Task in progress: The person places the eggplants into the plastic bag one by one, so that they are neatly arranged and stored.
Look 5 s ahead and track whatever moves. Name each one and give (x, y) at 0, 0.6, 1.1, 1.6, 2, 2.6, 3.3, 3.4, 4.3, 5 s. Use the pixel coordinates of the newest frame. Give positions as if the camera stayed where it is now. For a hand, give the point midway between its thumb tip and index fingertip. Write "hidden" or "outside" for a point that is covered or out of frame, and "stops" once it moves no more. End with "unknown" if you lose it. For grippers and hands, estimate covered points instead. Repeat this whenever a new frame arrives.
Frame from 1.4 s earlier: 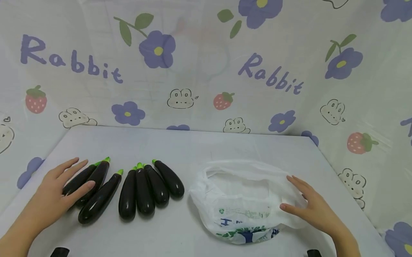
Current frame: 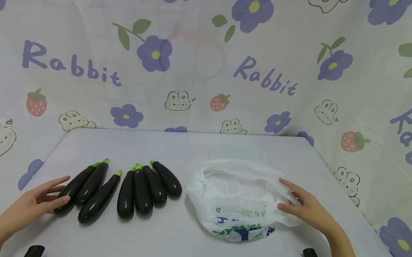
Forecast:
dark purple eggplant: (73, 190) (73, 190) (73, 190) (72, 187) (70, 180) (75, 176) (96, 172) (100, 174) (113, 176) (152, 193)
left hand: (86, 182) (90, 183) (89, 183) (87, 181) (84, 176) (86, 171) (104, 169) (108, 169) (120, 172) (157, 186)

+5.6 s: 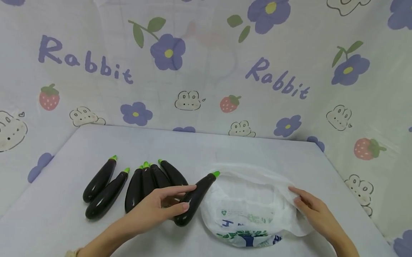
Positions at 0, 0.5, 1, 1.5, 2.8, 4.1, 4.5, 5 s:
dark purple eggplant: (195, 199) (225, 200) (241, 200) (250, 202) (267, 202) (275, 206) stops
left hand: (197, 190) (228, 189) (244, 188) (254, 189) (269, 191) (272, 194) stops

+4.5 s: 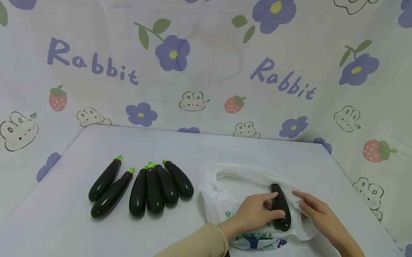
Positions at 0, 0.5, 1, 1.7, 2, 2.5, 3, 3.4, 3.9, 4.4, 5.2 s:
left hand: (278, 196) (278, 196) (277, 195) (240, 181) (205, 175) (143, 170) (111, 167) (107, 171) (112, 173) (112, 175) (114, 178)

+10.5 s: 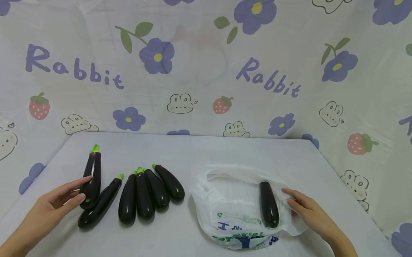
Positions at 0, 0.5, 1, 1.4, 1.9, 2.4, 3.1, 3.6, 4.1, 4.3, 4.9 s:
dark purple eggplant: (91, 178) (98, 179) (101, 180) (104, 181) (113, 178) (129, 178) (160, 177) (184, 180) (202, 183) (211, 185) (234, 192)
left hand: (103, 181) (108, 182) (110, 184) (112, 184) (120, 180) (135, 179) (164, 177) (188, 179) (206, 181) (214, 182) (236, 189)

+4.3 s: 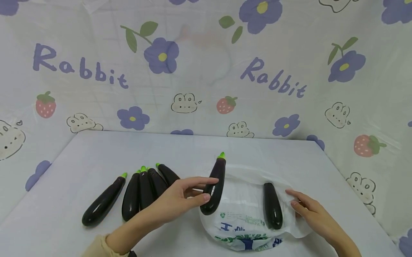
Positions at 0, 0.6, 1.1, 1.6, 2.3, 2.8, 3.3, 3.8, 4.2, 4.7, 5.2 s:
dark purple eggplant: (214, 185) (237, 192) (246, 196) (250, 200) (256, 205) (258, 202) (259, 203) stops
left hand: (217, 182) (239, 189) (249, 192) (253, 195) (259, 200) (262, 197) (263, 199) stops

